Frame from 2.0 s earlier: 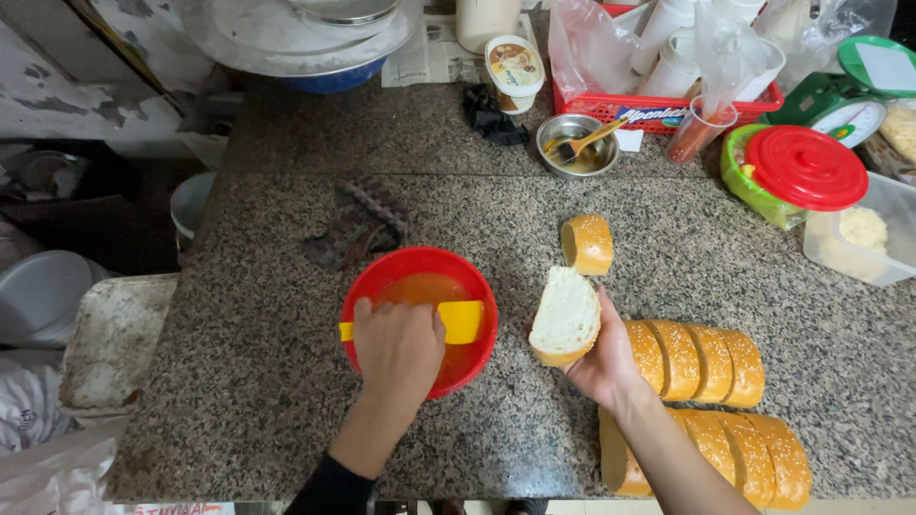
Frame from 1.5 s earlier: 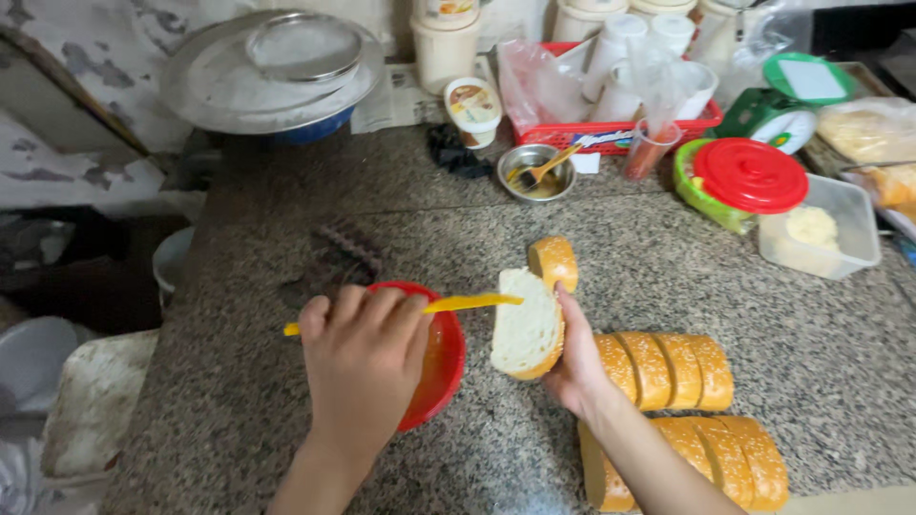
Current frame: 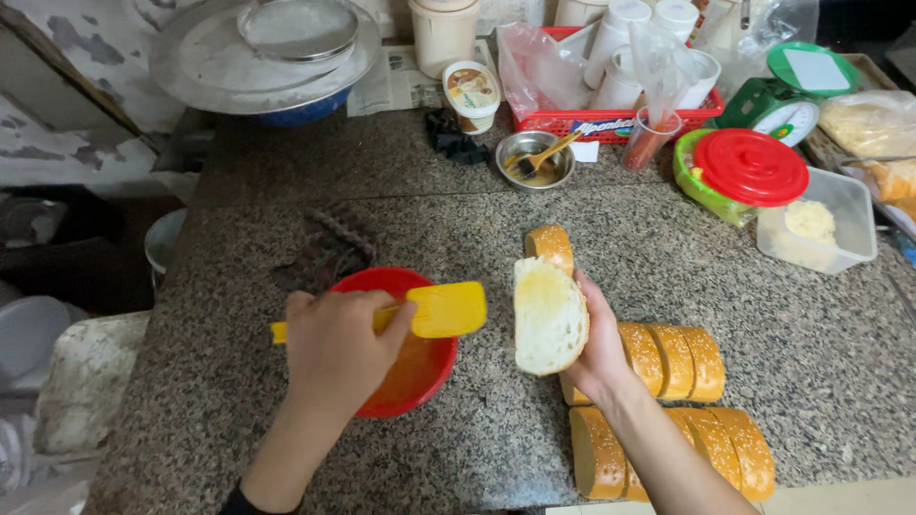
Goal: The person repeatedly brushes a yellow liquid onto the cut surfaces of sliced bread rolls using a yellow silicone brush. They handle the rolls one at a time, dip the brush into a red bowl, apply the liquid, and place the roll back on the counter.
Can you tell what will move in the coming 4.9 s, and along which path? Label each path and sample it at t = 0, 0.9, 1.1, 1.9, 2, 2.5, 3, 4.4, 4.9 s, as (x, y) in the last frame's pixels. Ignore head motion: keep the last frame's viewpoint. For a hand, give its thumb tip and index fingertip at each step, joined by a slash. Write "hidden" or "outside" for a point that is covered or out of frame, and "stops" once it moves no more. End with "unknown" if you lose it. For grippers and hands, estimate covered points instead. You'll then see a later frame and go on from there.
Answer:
yellow silicone spatula: (394, 318) (402, 345) (398, 343) (446, 307) (450, 320) (476, 320) (471, 277) (365, 304) (354, 337)
sesame bread slice: (551, 318) (548, 324) (537, 324) (517, 310) (521, 306) (521, 353) (525, 357) (538, 349) (501, 344)
left hand: (414, 310)/(394, 319) (414, 337)/(416, 350) (409, 337)/(403, 347) (442, 328)/(442, 303) (449, 347)/(452, 314) (484, 321)/(471, 303) (503, 299)/(479, 287) (385, 296)/(362, 306) (368, 330)/(346, 338)
right hand: (581, 276)/(538, 278) (582, 297)/(529, 303) (574, 298)/(528, 300) (551, 278)/(509, 277) (555, 277)/(515, 275) (519, 289)/(482, 319) (532, 302)/(495, 332) (551, 299)/(517, 315) (489, 360)/(529, 337)

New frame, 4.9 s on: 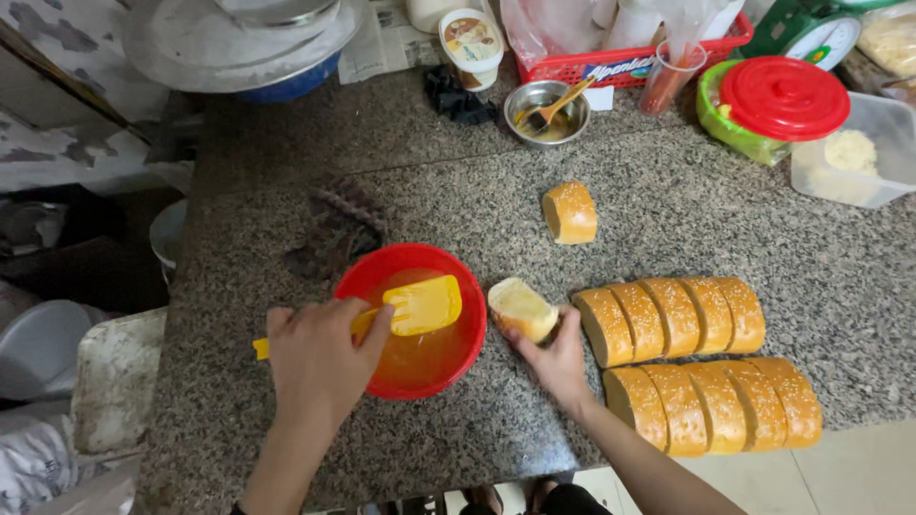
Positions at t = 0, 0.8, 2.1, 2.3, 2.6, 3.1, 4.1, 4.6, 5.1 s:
yellow silicone spatula: (372, 319) (412, 316) (450, 261) (476, 283) (476, 281) (440, 298) (420, 313) (414, 319) (452, 288)
sesame bread slice: (522, 310) (560, 302) (542, 296) (567, 288) (573, 302) (592, 290) (571, 292) (559, 290) (549, 280)
left hand: (386, 310)/(363, 321) (421, 308)/(420, 321) (448, 279)/(446, 256) (476, 304)/(476, 272) (483, 281)/(464, 277) (464, 295)/(442, 292) (433, 306)/(437, 319) (420, 308)/(412, 321) (451, 310)/(450, 279)
right hand: (511, 328)/(550, 301) (572, 300)/(591, 251) (571, 244)/(528, 250) (594, 241)/(547, 245) (591, 247)/(549, 249) (611, 235)/(565, 243) (607, 252)/(553, 264) (601, 253)/(546, 267) (586, 239)/(539, 243)

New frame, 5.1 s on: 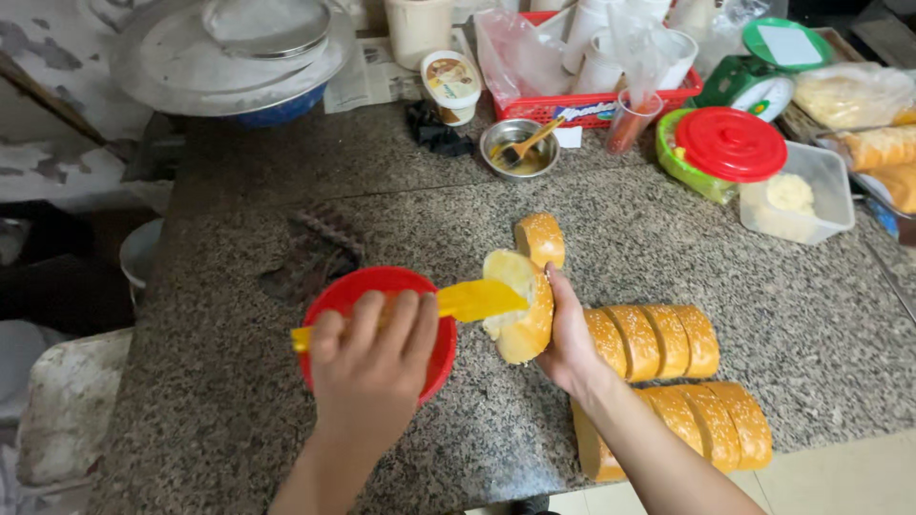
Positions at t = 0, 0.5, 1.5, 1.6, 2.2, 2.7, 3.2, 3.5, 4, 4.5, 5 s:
yellow silicone spatula: (424, 310) (466, 330) (494, 325) (462, 302) (476, 265) (451, 292) (331, 343) (375, 357) (366, 351) stops
sesame bread slice: (518, 306) (527, 335) (553, 365) (554, 356) (611, 257) (565, 253) (581, 242) stops
left hand: (422, 332)/(421, 302) (461, 342)/(441, 324) (484, 320)/(460, 316) (464, 306)/(438, 305) (457, 282)/(440, 281) (428, 311)/(411, 313) (337, 352)/(319, 337) (376, 349)/(368, 332) (291, 363)/(279, 340) (295, 382)/(277, 355) (285, 419)/(263, 392)
right hand: (554, 268)/(510, 271) (542, 282)/(502, 303) (547, 302)/(511, 327) (554, 299)/(521, 324) (628, 215)/(602, 224) (571, 208)/(578, 209) (516, 222)/(479, 242) (492, 281)/(451, 313) (495, 313)/(444, 270) (480, 384)/(448, 332) (443, 381)/(404, 321)

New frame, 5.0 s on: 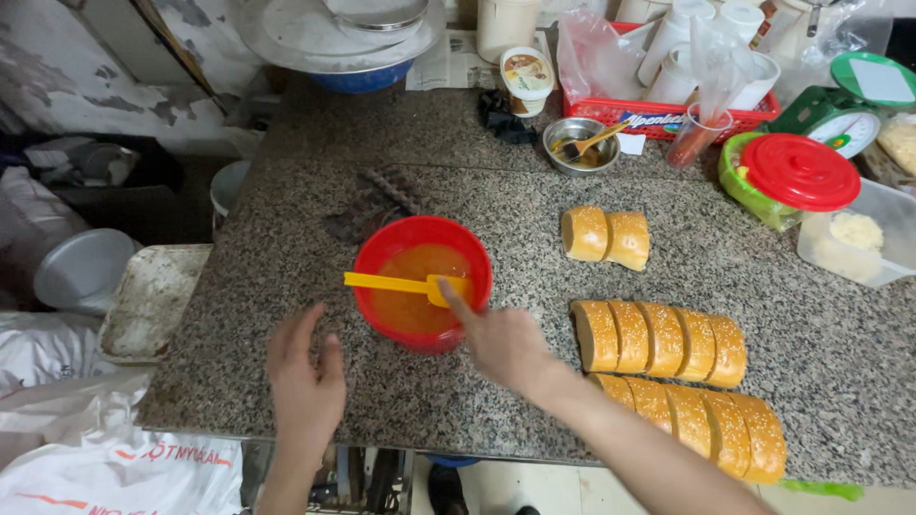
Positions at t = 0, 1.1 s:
yellow silicone spatula: (412, 286) (487, 153)
red plastic bowl: (422, 283) (496, 150)
left hand: (331, 337)/(318, 310) (442, 173)/(472, 172)
right hand: (474, 340)/(449, 277) (703, 231)/(616, 222)

